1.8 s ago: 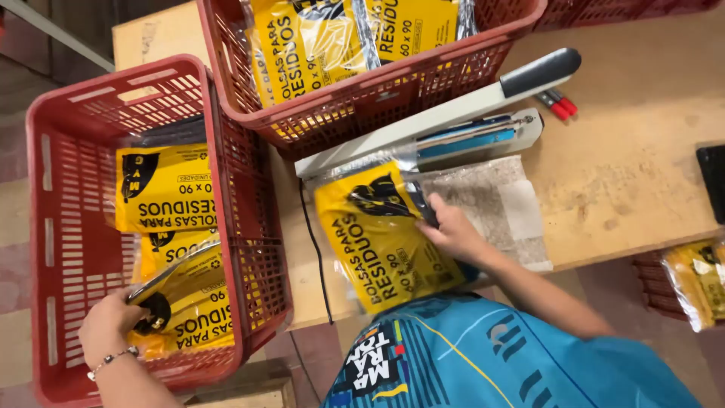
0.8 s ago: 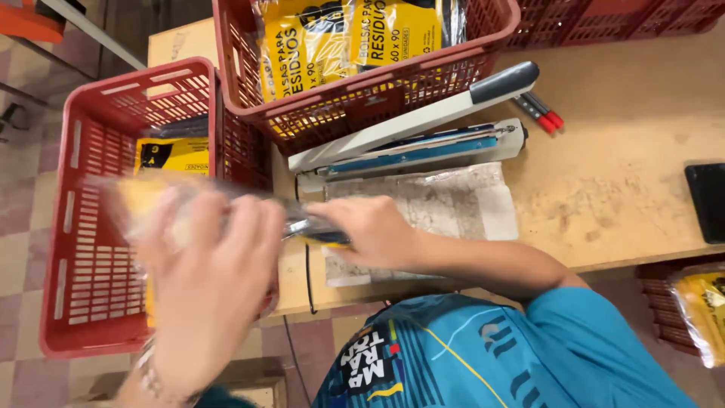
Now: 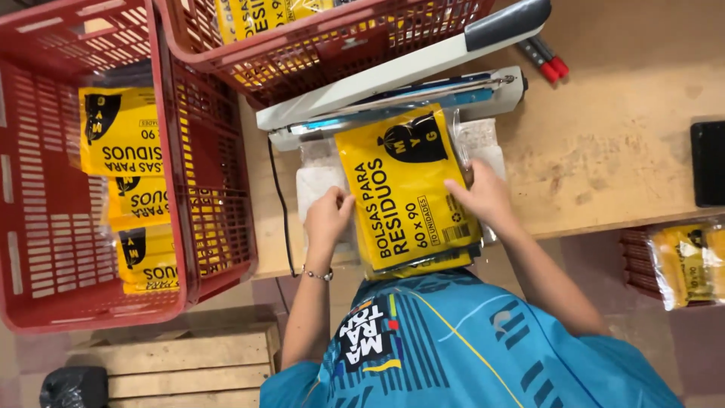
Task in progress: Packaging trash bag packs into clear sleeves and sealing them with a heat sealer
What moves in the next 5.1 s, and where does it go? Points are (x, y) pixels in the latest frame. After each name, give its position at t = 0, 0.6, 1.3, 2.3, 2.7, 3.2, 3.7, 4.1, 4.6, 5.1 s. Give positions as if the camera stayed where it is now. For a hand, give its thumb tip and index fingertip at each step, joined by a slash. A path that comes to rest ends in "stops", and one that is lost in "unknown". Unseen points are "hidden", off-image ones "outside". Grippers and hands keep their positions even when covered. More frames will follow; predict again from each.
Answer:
white heat sealer with dark-handled lever: (402, 77) (402, 77) (402, 77) (397, 85) (390, 98) (389, 101) (390, 102) (391, 101) (392, 98) (397, 76)
left hand: (356, 199)/(346, 203) (336, 154)/(333, 157) (330, 138)/(328, 137) (326, 134)/(322, 140) (334, 138)/(328, 142) (342, 166)/(340, 178) (370, 165)/(346, 174) (375, 169)/(348, 172) (377, 171)/(349, 173) (373, 181)/(361, 185)
right hand: (439, 183)/(461, 172) (445, 118)/(450, 116) (456, 104)/(459, 102) (381, 56)/(405, 58) (383, 83)/(403, 77) (387, 88)/(406, 80) (386, 88)/(407, 81) (385, 86)/(407, 79) (386, 79)/(403, 71) (434, 119)/(440, 123)

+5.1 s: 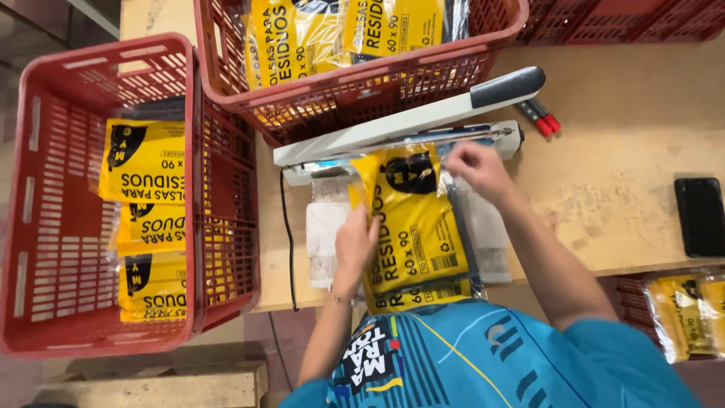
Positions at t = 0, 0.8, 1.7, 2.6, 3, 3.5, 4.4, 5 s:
white heat sealer with dark-handled lever: (406, 125) (406, 125) (406, 125) (398, 146) (400, 151) (400, 147) (406, 125) (406, 125)
yellow trash bag pack in clear sleeve: (412, 218) (408, 27) stops
yellow trash bag pack in clear sleeve: (423, 295) (408, 242) (407, 223) (405, 222) (405, 222) (405, 222) (405, 222) (396, 231)
yellow trash bag pack in clear sleeve: (144, 156) (144, 156) (144, 156) (144, 156) (144, 156) (143, 160) (114, 156) (80, 163)
left hand: (381, 220)/(370, 224) (331, 23)/(320, 22) (347, 179)/(343, 182) (343, 175)/(340, 183) (325, 179)/(317, 195) (127, 200)/(131, 208) (93, 154)/(63, 145) (1, 205)/outside
right hand: (441, 166)/(446, 170) (443, 235)/(465, 214) (454, 156)/(460, 156) (412, 120)/(422, 118) (414, 123)/(424, 124) (412, 119)/(421, 123) (415, 150)/(418, 155) (413, 204)/(431, 203)

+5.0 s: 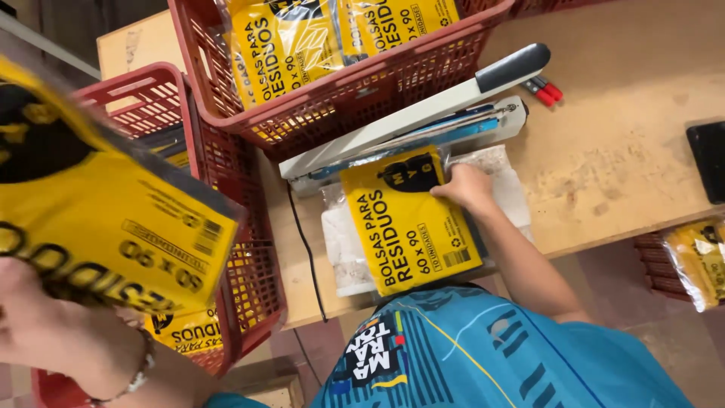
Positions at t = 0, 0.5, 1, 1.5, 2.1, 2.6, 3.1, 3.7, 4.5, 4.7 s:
white heat sealer with dark-handled lever: (412, 119) (412, 119) (412, 119) (412, 119) (412, 119) (409, 117) (400, 137) (405, 138) (395, 132) (397, 130)
yellow trash bag pack in clear sleeve: (413, 221) (379, 129) (388, 15) stops
yellow trash bag pack in clear sleeve: (96, 204) (223, 265) (368, 221) (422, 218) (423, 212) (420, 211) stops
left hand: (23, 261)/(13, 276) (211, 317)/(198, 321) (334, 270)/(323, 263) (395, 218)/(390, 213) (350, 183)/(343, 181) (347, 181)/(340, 180) (343, 176)/(337, 178) (156, 242)/(156, 247) (163, 256)/(159, 263) (170, 245)/(151, 259)
right hand: (430, 191)/(447, 187) (419, 101)/(423, 77) (467, 200)/(404, 172) (456, 188)/(454, 173) (459, 140)/(464, 139) (411, 102)/(422, 108) (407, 109)/(421, 109) (410, 111)/(424, 108) (406, 107)/(425, 109) (407, 101)/(422, 98)

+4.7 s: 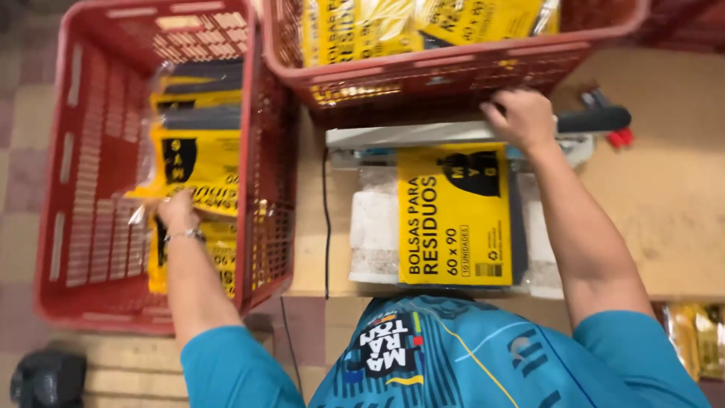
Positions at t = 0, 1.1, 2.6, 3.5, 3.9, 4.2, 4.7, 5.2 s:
white heat sealer with dark-handled lever: (470, 134) (569, 130) (569, 130) (569, 130) (517, 117) (476, 135) (465, 133) (466, 132)
yellow trash bag pack in clear sleeve: (457, 215) (401, 214) outside stops
yellow trash bag pack in clear sleeve: (193, 170) hidden (425, 172) (458, 219) stops
left hand: (195, 184)/(172, 192) (225, 130)/(210, 140) (394, 193)/(377, 183) (393, 171)/(389, 166) (389, 169)/(385, 162) (391, 169)/(385, 164) (347, 168)/(342, 173) (199, 198)/(194, 209)
right hand: (482, 105)/(498, 106) (447, 209)/(456, 194) (480, 167)/(482, 130) (514, 146)/(522, 148) (487, 86)/(513, 81) (480, 108)/(492, 113) stops

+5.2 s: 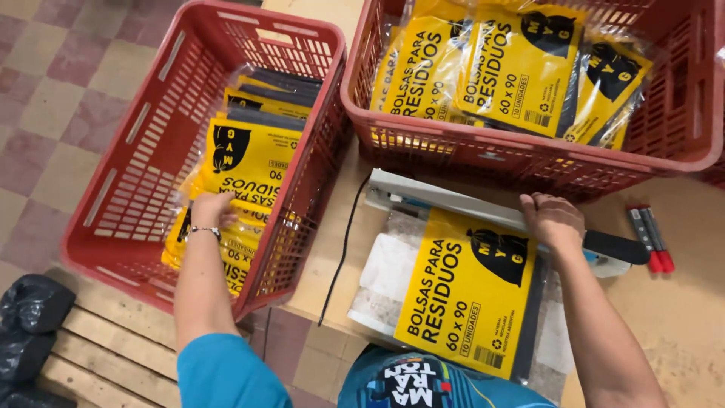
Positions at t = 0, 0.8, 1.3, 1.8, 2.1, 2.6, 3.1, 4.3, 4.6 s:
white heat sealer with dark-handled lever: (504, 218) (508, 218) (522, 215) stops
yellow trash bag pack in clear sleeve: (470, 291) (470, 291) (470, 291) (471, 295) (467, 295) (418, 284) (479, 59) (463, 88) (463, 88)
yellow trash bag pack in clear sleeve: (249, 164) (248, 161) (244, 155) (257, 168) (253, 160) (265, 167) (252, 178) (462, 319) (466, 312)
left hand: (233, 195)/(225, 203) (227, 167)/(202, 176) (230, 168)/(214, 162) (268, 139)/(278, 122) (265, 139)/(270, 111) (261, 137)/(259, 118) (242, 152)/(241, 144) (442, 325)/(441, 318) (428, 283)/(403, 256)
right hand: (522, 196)/(533, 202) (534, 196)/(538, 207) (557, 189)/(558, 199) (498, 302)/(562, 294) (500, 294)/(556, 293) (462, 305)/(471, 280) (588, 43)/(622, 12) (488, 335)/(502, 325) (515, 328)/(540, 314)

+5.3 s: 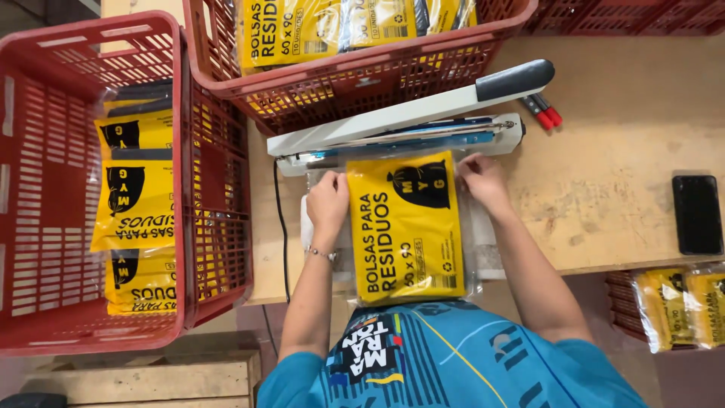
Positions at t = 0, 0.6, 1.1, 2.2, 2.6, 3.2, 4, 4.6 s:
white heat sealer with dark-handled lever: (406, 117) (406, 117) (400, 128) (394, 138) (395, 139) (397, 140) (414, 118) (414, 118)
yellow trash bag pack in clear sleeve: (406, 227) (404, 208) (406, 207) (404, 216) (406, 217) (407, 214) (307, 50) (287, 21)
yellow trash bag pack in clear sleeve: (413, 295) (413, 295) (413, 295) (413, 295) (413, 295) (413, 295) (409, 231) (410, 231)
left hand: (344, 177)/(343, 182) (335, 161)/(335, 168) (337, 161)/(335, 170) (364, 219)/(352, 216) (374, 200)/(360, 204) (374, 203)/(364, 205) (242, 61)/outside (348, 185)/(335, 190)
right hand: (456, 166)/(456, 168) (453, 148)/(455, 138) (402, 102)/(420, 101) (406, 114)/(418, 117) (407, 117)/(419, 119) (409, 109)/(413, 110) (451, 211)/(451, 209) (450, 183)/(463, 172)

